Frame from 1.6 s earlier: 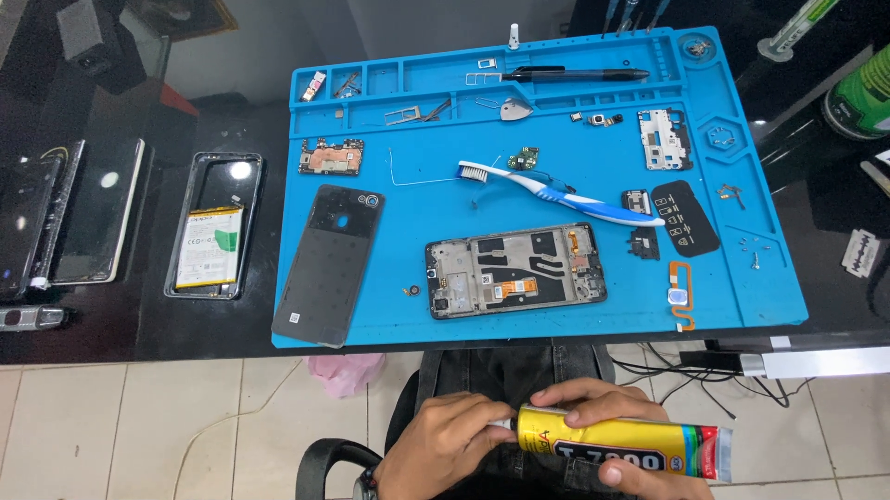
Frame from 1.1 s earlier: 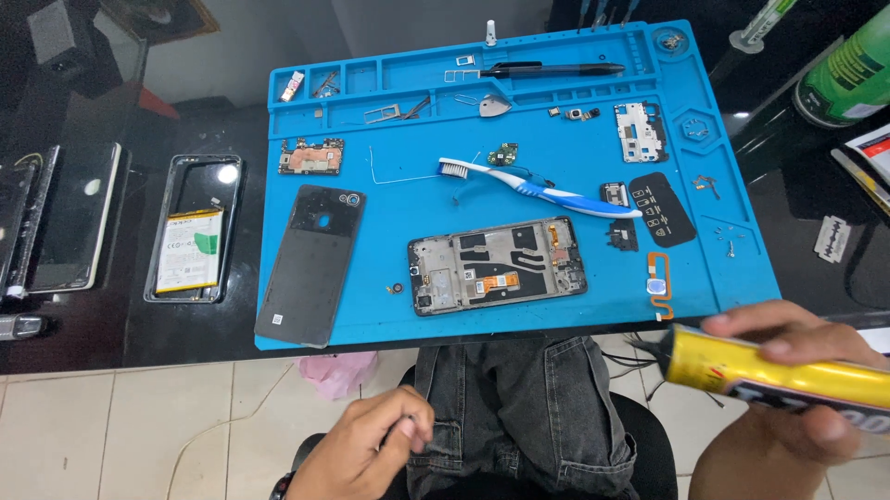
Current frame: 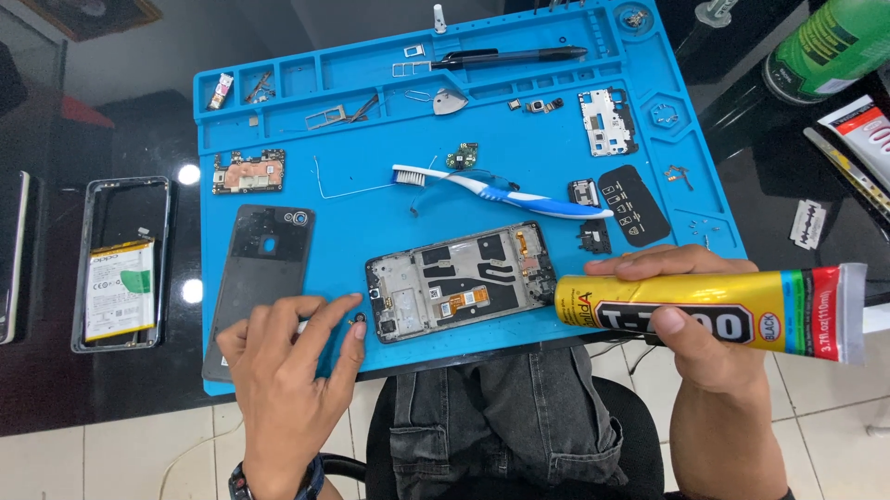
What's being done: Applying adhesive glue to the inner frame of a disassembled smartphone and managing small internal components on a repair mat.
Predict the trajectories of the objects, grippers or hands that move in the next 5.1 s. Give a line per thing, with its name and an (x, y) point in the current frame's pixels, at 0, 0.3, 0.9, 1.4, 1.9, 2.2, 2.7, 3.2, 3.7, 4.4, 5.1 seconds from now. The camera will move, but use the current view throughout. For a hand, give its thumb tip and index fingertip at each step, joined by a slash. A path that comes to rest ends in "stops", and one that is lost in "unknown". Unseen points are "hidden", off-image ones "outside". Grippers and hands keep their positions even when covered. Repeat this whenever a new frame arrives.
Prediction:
yellow T-7000 glue tube: (702, 308) (701, 303) (700, 300) (708, 297) (715, 295) (715, 295) (713, 294) (704, 297) stops
left hand: (358, 327)/(358, 300) (362, 329)/(364, 311) (362, 327)/(361, 322) (361, 330)/(355, 330) (342, 336)/(336, 329) (338, 336)/(335, 328) (347, 335)/(335, 324) stops
right hand: (660, 308)/(627, 278) (659, 303)/(629, 276) (656, 299)/(629, 272) (663, 291)/(637, 268) (671, 290)/(642, 268) (670, 289)/(645, 266) (669, 289)/(645, 263) (658, 293)/(632, 266) (665, 289)/(645, 260) (656, 287)/(633, 258) (663, 288)/(640, 259)

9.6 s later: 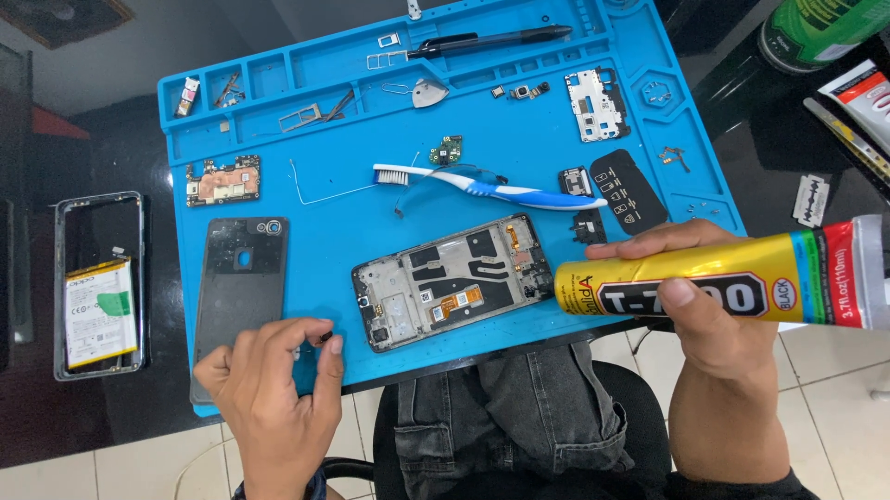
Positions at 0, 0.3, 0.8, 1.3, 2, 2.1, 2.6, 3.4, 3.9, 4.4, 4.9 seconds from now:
yellow T-7000 glue tube: (715, 279) (711, 280) (726, 281) (749, 279) (775, 272) (778, 272) (774, 272) stops
left hand: (337, 338)/(324, 329) (335, 338)/(325, 331) (340, 347)/(336, 324) (445, 334)/(447, 309) (528, 294)/(522, 285) (530, 290)/(527, 284) (531, 289)/(529, 280) (513, 318)/(518, 303) (519, 319)/(521, 294) (520, 315)/(523, 290) (519, 325)/(530, 292)
right hand: (663, 278)/(635, 254) (661, 281)/(636, 254) (705, 289)/(658, 246) (739, 291)/(670, 243) (769, 281)/(689, 235) (769, 281)/(688, 235) (770, 278)/(686, 236) (765, 276)/(683, 235) stops

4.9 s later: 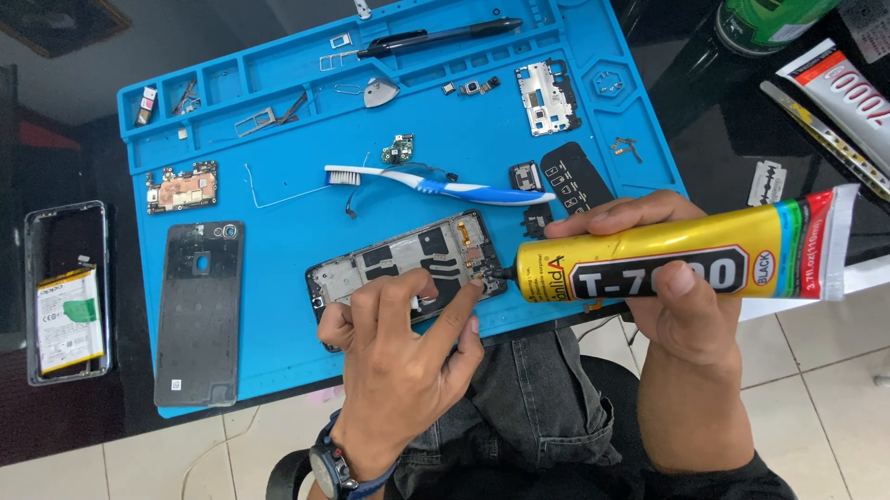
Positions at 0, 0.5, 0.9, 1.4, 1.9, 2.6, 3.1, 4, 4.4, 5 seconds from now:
yellow T-7000 glue tube: (679, 257) (678, 257) (675, 258) (676, 257) (677, 257) (673, 260) (671, 256) (637, 250) (642, 247) (712, 289)
left hand: (466, 319)/(474, 287) (464, 320)/(482, 290) (469, 325)/(479, 288) (470, 325)/(476, 286) (473, 322)/(469, 280) (474, 327)/(465, 278) (475, 325)/(471, 279) (471, 335)/(467, 288) (471, 336)/(467, 287) (363, 371)/(352, 372)
right hand: (664, 267)/(602, 227) (662, 267)/(600, 227) (664, 269)/(602, 226) (662, 266)/(601, 226) (662, 266)/(600, 227) (649, 264)/(601, 225) (641, 252)/(602, 221) (579, 256)/(556, 225) (589, 252)/(560, 222) (691, 346)/(658, 240)

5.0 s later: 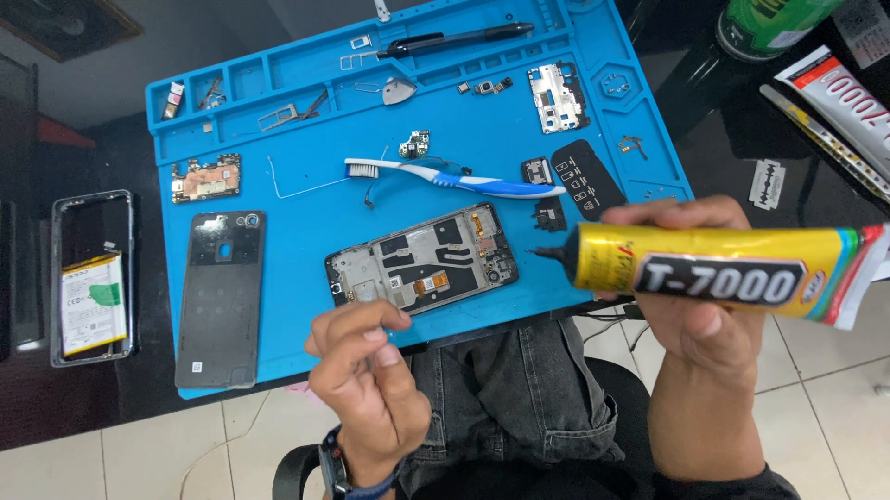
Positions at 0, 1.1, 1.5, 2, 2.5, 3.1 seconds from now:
yellow T-7000 glue tube: (720, 267) (687, 475) (685, 470) (676, 488) (687, 448) (764, 451)
small white glue cap: hidden outside outside (517, 471) (528, 446) (590, 452)
left hand: (386, 347)/(377, 346) outside outside outside outside/(515, 423) outside/(608, 425)
right hand: (701, 319)/(668, 225) outside/(648, 427) outside/(646, 423) outside/(615, 444) (647, 485)/(636, 410) outside/(700, 405)

